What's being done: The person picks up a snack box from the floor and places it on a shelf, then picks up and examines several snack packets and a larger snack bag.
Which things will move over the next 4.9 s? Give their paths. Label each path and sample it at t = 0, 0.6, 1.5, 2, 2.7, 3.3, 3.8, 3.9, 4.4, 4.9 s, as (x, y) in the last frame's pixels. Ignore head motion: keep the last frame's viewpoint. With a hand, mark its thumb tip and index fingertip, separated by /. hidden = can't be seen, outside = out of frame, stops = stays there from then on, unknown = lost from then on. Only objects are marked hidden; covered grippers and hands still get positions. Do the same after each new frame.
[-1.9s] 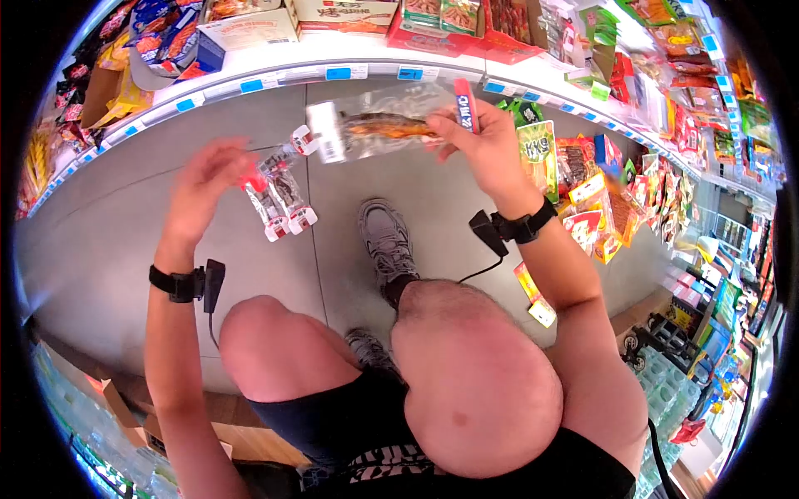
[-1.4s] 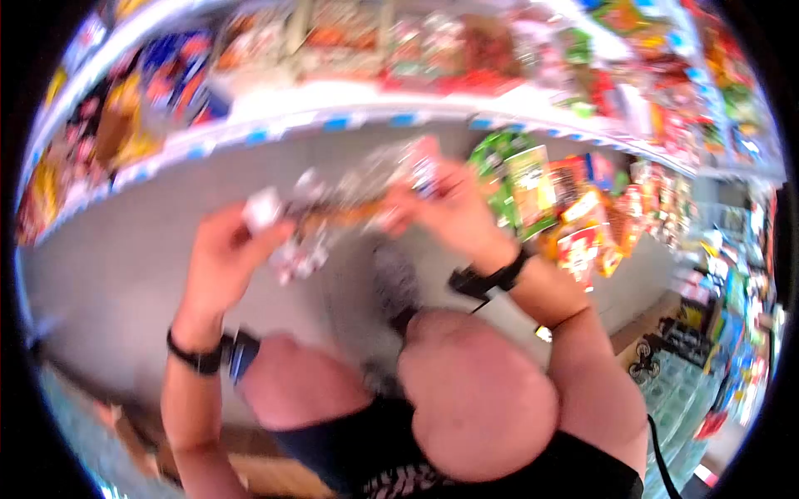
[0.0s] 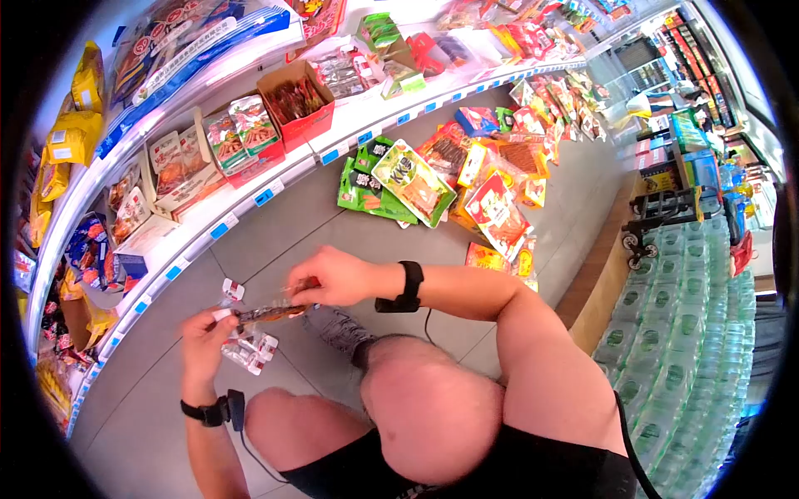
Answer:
clear dried fish snack packet: (265, 312) (306, 235) (332, 257) stops
pair of red-and-white clear snack packets: (248, 349) (248, 349) (234, 352) (182, 363) (162, 359) (181, 335) (189, 329) (193, 325) (198, 292) (206, 280)
single red-and-white clear snack packet: (232, 296) (232, 296) (233, 305) (240, 298) (208, 301) (194, 317) (199, 325) (199, 321) (217, 268) (212, 278)
left hand: (234, 320)/(234, 318) (216, 328)/(207, 335) (225, 338)/(220, 336) (171, 353)/(168, 347) (149, 340)/(146, 322) (169, 323)/(161, 300) (225, 367)/(227, 350) (234, 367)/(236, 352) (182, 319)/(165, 291) (202, 285)/(208, 271)
right hand: (299, 302)/(295, 295) (323, 254)/(326, 245) (338, 263)/(338, 245) (252, 299)/(246, 284) (214, 302)/(204, 308) (212, 309)/(197, 299) (209, 304)/(198, 319) (201, 318)/(193, 319) (209, 289)/(197, 270) (210, 280)/(196, 254)

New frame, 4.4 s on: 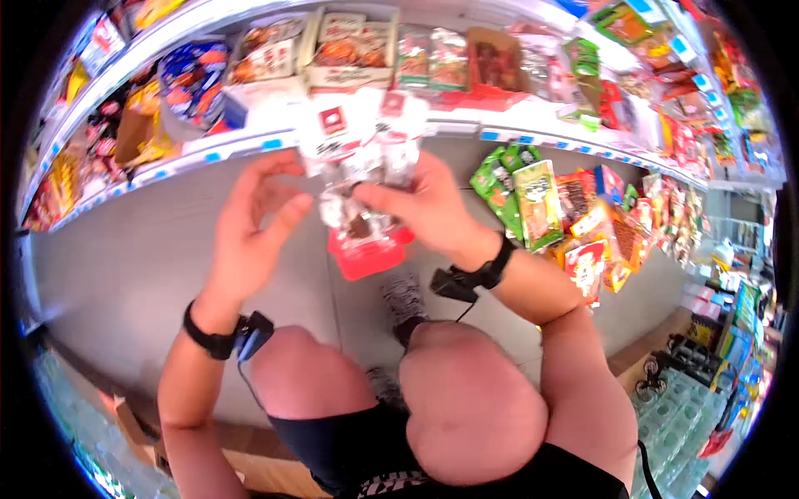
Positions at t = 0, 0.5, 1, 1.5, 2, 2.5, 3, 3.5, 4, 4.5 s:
clear dried fish snack packet: (438, 224) (438, 224) (438, 224) (438, 224) (438, 224) (438, 224) (438, 224) (436, 227) (487, 196) (391, 120)
pair of red-and-white clear snack packets: (353, 190) (353, 180) (346, 162) (566, 103) (544, 70) (552, 69) (548, 74) (548, 74) hidden hidden
single red-and-white clear snack packet: (385, 177) (355, 181) (347, 163) (567, 104) (546, 72) (554, 70) (550, 74) (550, 74) hidden hidden
left hand: (304, 206)/(301, 162) (340, 181)/(347, 170) (338, 155)/(341, 141) (215, 171)/(228, 157) (164, 211)/(176, 197) (189, 215)/(193, 197) (196, 226)/(202, 214) (215, 225)/(219, 212) (168, 313)/(167, 294) (128, 372)/(128, 359)
right hand: (363, 193)/(357, 164) (355, 182)/(354, 145) (338, 197)/(353, 148) (562, 97)/(555, 92) (530, 83)/(532, 84) (529, 84)/(528, 84) (541, 115)/(548, 123) (442, 243)/(455, 229) (486, 220)/(498, 207) (405, 164)/(404, 148)

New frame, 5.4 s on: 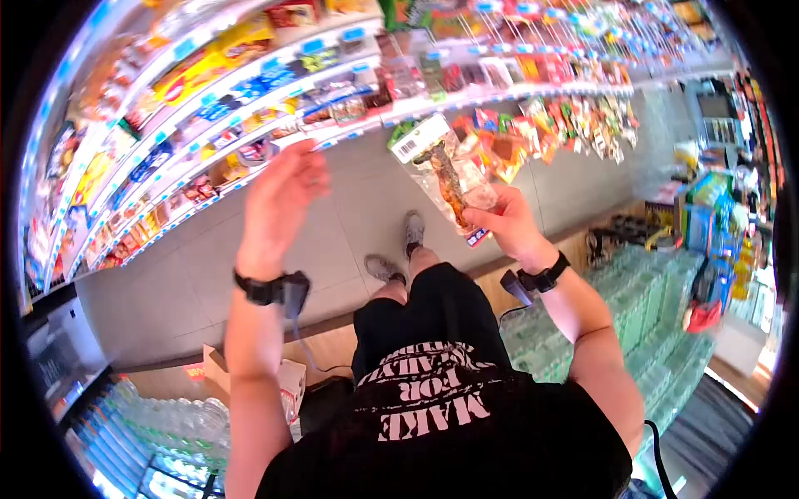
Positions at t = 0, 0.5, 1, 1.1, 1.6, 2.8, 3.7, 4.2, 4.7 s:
clear dried fish snack packet: (444, 178) (504, 147) (490, 140) (489, 143) (492, 141) (493, 107) (518, 73) (509, 69) (502, 68)
left hand: (284, 163)/(316, 148) (494, 132)/(498, 138) (488, 132)/(488, 136) (486, 133)/(486, 136) (496, 132)/(490, 129) (496, 101)/(496, 106) (452, 118)/(449, 119) (414, 171)/(409, 174) (407, 165)/(405, 168)
right hand: (466, 220)/(462, 207) (514, 162)/(512, 158) (499, 152)/(498, 151) (495, 154)/(494, 154) (499, 154)/(498, 155) (497, 115)/(494, 117) (522, 84)/(521, 80) (515, 70)/(516, 69) (504, 62)/(500, 61)

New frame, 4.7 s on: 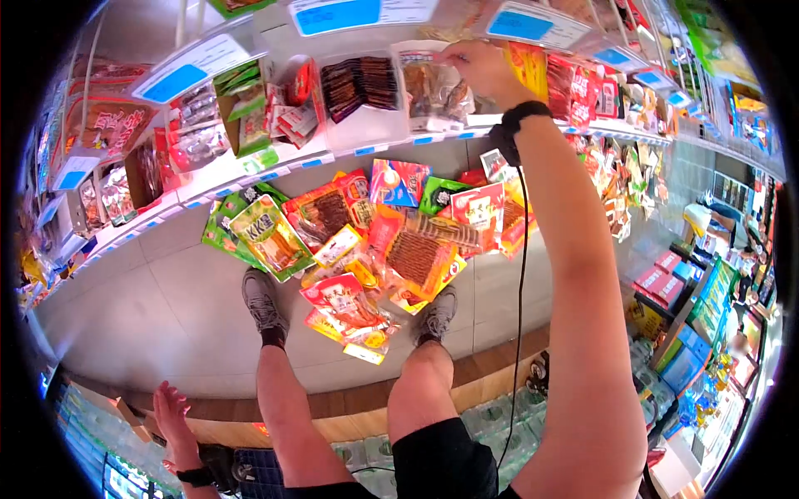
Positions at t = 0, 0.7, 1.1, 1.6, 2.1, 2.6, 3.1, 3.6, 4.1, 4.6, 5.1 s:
large red-and-white snack bag: (345, 304) (345, 304) (345, 304) (339, 296) (330, 341) (222, 471) hidden hidden hidden hidden hidden
left hand: (158, 390)/(165, 379) (164, 388)/(171, 379) (161, 353)/(173, 347) (123, 319)/(132, 312) (175, 386)/(182, 374) outside/(200, 480) unknown
right hand: (450, 61)/(442, 56) (411, 101)/(410, 88) (425, 187)/(425, 177) (340, 321)/(368, 302) (325, 364)/(333, 354) outside/(223, 485) unknown

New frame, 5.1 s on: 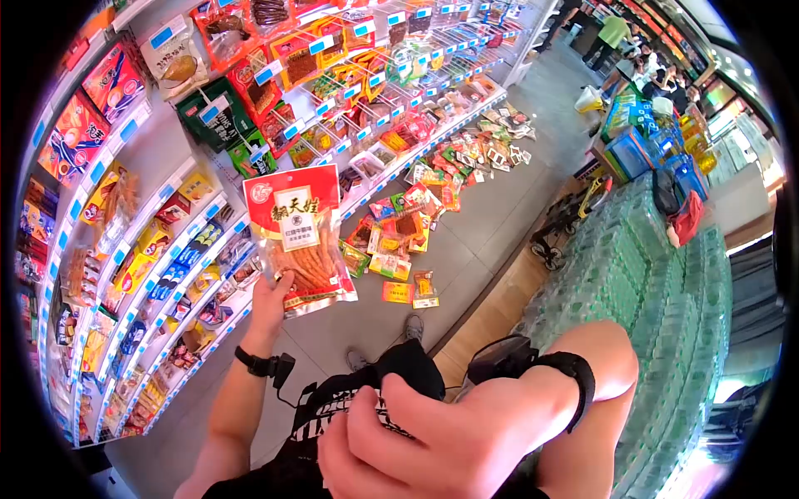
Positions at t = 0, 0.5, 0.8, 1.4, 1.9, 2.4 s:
large red-and-white snack bag: (300, 240) (359, 193) (404, 183) (418, 197) (442, 209) (448, 206)
left hand: (289, 272)/(286, 259) (353, 228)/(350, 220) (398, 220)/(389, 210) (410, 234)/(400, 225) (430, 238)/(426, 236) (433, 236)/(432, 234)
right hand: (354, 428)/(346, 425) (496, 237)/(492, 228) (470, 205)/(456, 190) (451, 220)/(447, 220) (465, 220)/(463, 232) (469, 224)/(462, 226)

